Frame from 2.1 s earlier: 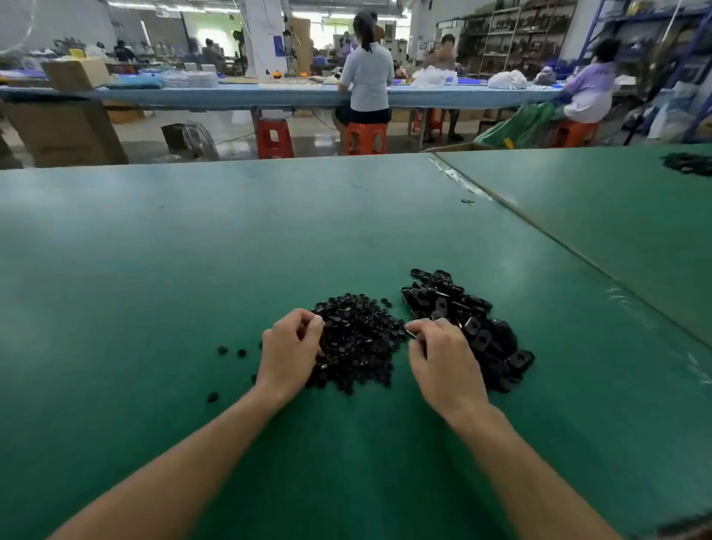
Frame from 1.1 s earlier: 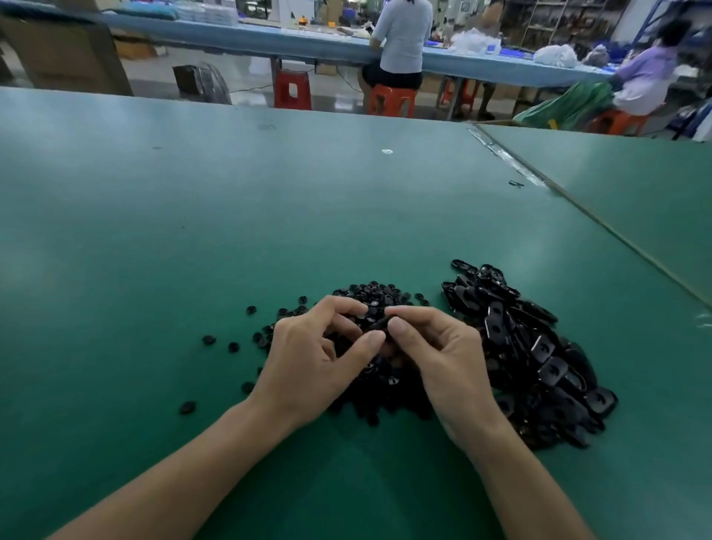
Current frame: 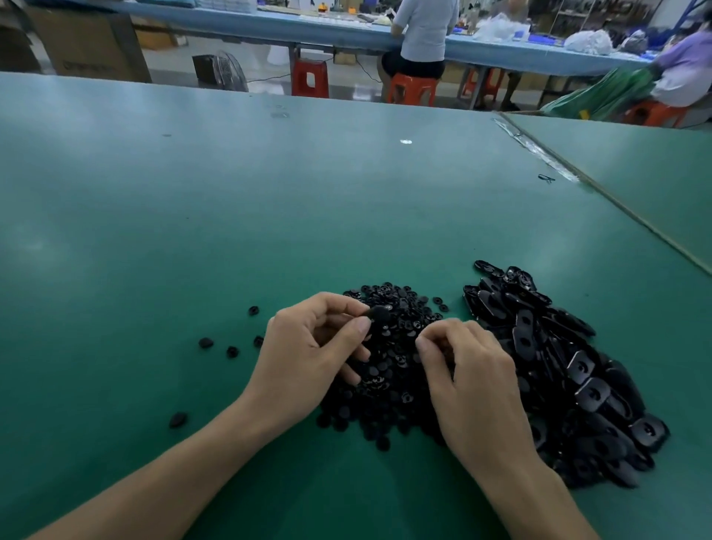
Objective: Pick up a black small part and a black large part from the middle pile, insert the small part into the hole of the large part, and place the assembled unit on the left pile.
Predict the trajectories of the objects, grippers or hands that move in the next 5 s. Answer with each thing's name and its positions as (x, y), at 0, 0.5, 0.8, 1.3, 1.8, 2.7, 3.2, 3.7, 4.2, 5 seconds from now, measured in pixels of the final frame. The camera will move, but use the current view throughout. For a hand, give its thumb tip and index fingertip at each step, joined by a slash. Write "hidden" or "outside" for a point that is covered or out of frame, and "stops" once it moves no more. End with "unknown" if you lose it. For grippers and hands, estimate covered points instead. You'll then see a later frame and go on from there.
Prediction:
black oblong plastic part: (377, 315) (383, 335) (379, 332) (384, 339) (381, 338) (375, 344) (379, 347) (374, 344) (382, 347) (382, 354)
left hand: (362, 324)/(366, 319) (371, 344)/(383, 326) (372, 346)/(385, 323) (375, 351)/(382, 332) (373, 350)/(386, 328) (375, 354)/(388, 332) (375, 359)/(390, 339) (381, 353)/(386, 339) (383, 357)/(389, 334) (386, 367)/(389, 338)
right hand: (420, 340)/(417, 348) (402, 345)/(395, 330) (401, 344)/(391, 338) (401, 346)/(401, 333) (401, 346)/(396, 335) (388, 355)/(380, 342) (387, 357)/(383, 354) (389, 359)/(375, 345) (390, 360)/(390, 345) (391, 368)/(391, 361)

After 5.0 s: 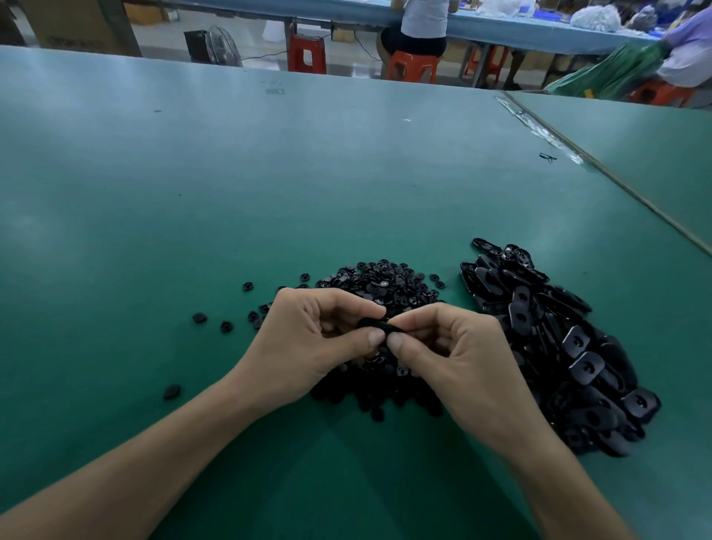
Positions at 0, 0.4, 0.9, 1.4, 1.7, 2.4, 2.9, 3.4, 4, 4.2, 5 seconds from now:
black oblong plastic part: (378, 325) (381, 325) (348, 269) (275, 247) (274, 248) stops
black oblong plastic part: hidden hidden hidden (524, 305) (456, 277) (398, 304) (389, 309) (364, 288) (358, 285) (369, 287) (395, 314)
left hand: (382, 337)/(385, 310) (391, 340)/(387, 315) (339, 271)/(344, 258) (263, 238)/(263, 235) (366, 246)/(355, 254) (382, 302)/(388, 293) (379, 315)/(385, 296) (358, 286)/(371, 272) (363, 296)/(354, 273) (363, 298)/(371, 267) (384, 323)/(389, 299)
right hand: (387, 340)/(387, 332) (388, 334)/(390, 331) (493, 304)/(495, 274) (509, 310)/(510, 299) (458, 282)/(446, 261) (408, 315)/(405, 306) (399, 320)/(400, 305) (395, 337)/(394, 330) (392, 365)/(396, 356) (399, 356)/(402, 363) (405, 324)/(401, 304)

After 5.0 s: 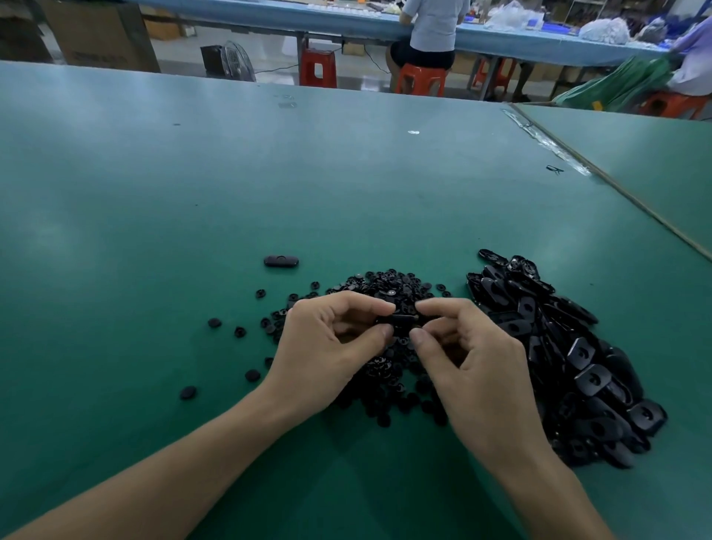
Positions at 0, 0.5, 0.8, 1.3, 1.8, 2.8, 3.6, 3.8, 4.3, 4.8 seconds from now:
black oblong plastic part: (402, 321) (395, 328) (394, 331) (385, 327) (397, 325) (329, 265) (280, 264) (268, 263) stops
black oblong plastic part: hidden hidden hidden hidden hidden (516, 331) (513, 321) (475, 309) (406, 323) (405, 322)
left hand: (391, 329)/(396, 307) (394, 339)/(401, 318) (396, 339)/(403, 322) (393, 334)/(397, 317) (394, 333)/(398, 311) (324, 265)/(329, 250) (308, 248)/(308, 245) (380, 290)/(377, 283) (397, 330)/(400, 316) (385, 315)/(390, 309)
right hand: (411, 331)/(407, 312) (401, 342)/(398, 337) (403, 339)/(398, 335) (399, 338)/(388, 331) (403, 336)/(400, 324) (499, 327)/(510, 310) (499, 327)/(511, 309) (479, 308)/(488, 305) (420, 326)/(423, 316) (419, 325)/(413, 310)

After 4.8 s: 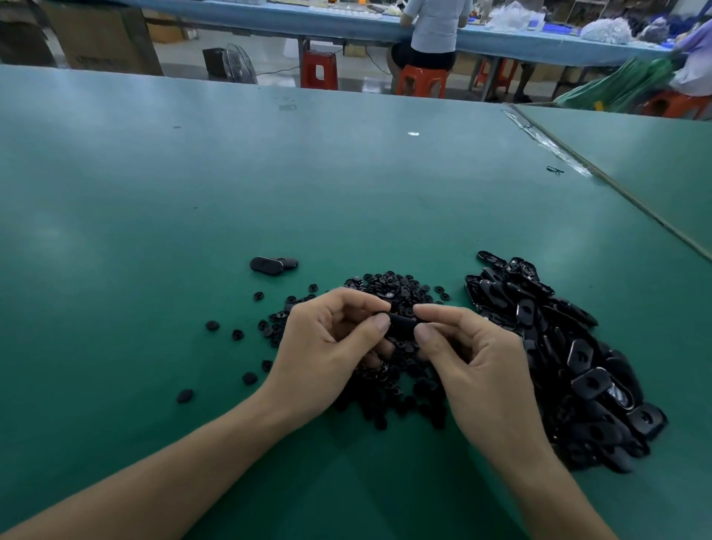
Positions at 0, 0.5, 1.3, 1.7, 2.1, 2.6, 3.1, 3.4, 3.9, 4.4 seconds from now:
black oblong plastic part: (402, 325) (378, 305) (387, 318) (391, 328) (395, 331) (383, 328) (378, 322) (389, 326) stops
left hand: (382, 318)/(387, 312) (364, 302)/(367, 298) (379, 319)/(377, 309) (392, 336)/(391, 320) (397, 344)/(398, 329) (391, 340)/(392, 319) (390, 331)/(389, 314) (391, 335)/(392, 316) stops
right hand: (416, 328)/(410, 313) (389, 362)/(388, 356) (413, 329)/(403, 319) (403, 339)/(398, 333) (402, 341)/(401, 340) (397, 341)/(390, 332) (395, 338)/(386, 319) (403, 338)/(394, 318) (403, 340)/(401, 337) (413, 330)/(403, 315)

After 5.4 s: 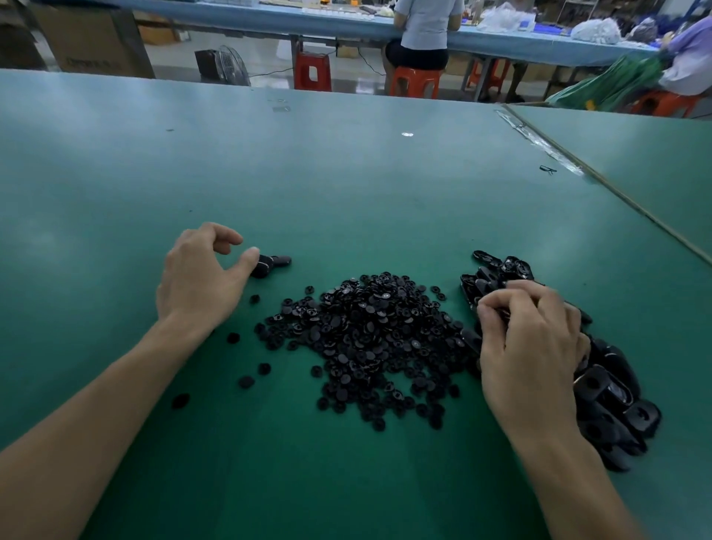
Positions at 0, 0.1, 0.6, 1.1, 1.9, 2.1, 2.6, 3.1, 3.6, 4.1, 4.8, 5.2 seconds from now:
black oblong plastic part: hidden (462, 312) (403, 323) (394, 326) (374, 308) (378, 310) (384, 321) (387, 326) (388, 333) (376, 324) (395, 332) (397, 334)
small black round insert: hidden hidden hidden hidden (380, 348) (392, 339) hidden hidden hidden hidden hidden hidden
left hand: (255, 247)/(243, 244) (282, 244)/(274, 253) (391, 327)/(394, 323) (387, 328)/(389, 320) (365, 312)/(369, 300) (367, 314)/(371, 300) (379, 327)/(383, 310) (386, 336)/(390, 319) (392, 345)/(396, 322) (385, 330)/(388, 317) (395, 337)/(399, 317) (400, 342)/(401, 322)
right hand: (483, 312)/(480, 311) (466, 301)/(460, 306) (408, 332)/(410, 312) (414, 327)/(404, 307) (380, 357)/(372, 339) (393, 342)/(388, 350) (407, 326)/(402, 321) (405, 333)/(396, 323) (398, 340)/(393, 338) (390, 341)/(382, 325) (403, 341)/(405, 335) (406, 343)/(405, 337)

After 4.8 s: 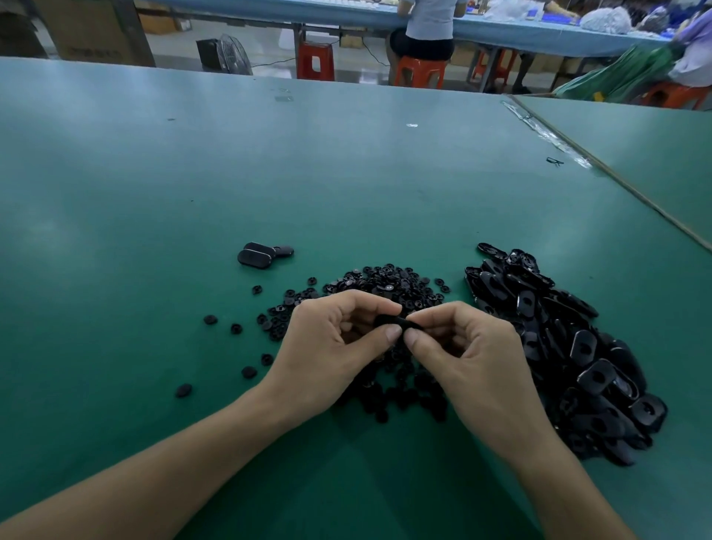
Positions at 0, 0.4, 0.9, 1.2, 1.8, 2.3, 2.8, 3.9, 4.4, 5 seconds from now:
black oblong plastic part: (397, 323) (399, 325) (398, 321) (399, 324) (360, 279) (235, 252) hidden (234, 258) stops
black oblong plastic part: hidden hidden hidden hidden hidden (485, 327) (480, 332) (397, 315) (379, 300) (373, 310)
left hand: (397, 329)/(401, 309) (402, 334)/(403, 314) (401, 333)/(402, 316) (397, 334)/(399, 316) (348, 281)/(353, 270) (255, 248)/(240, 250) (326, 256)/(319, 261) (391, 318)/(390, 304) (374, 304)/(378, 291) (381, 302)/(379, 294)
right hand: (405, 333)/(407, 327) (407, 335)/(407, 329) (406, 333)/(409, 327) (405, 336)/(408, 330) (456, 306)/(455, 285) (469, 322)/(478, 312) (480, 323)/(479, 308) (407, 320)/(404, 314) (401, 338)/(401, 325) (406, 334)/(403, 344)

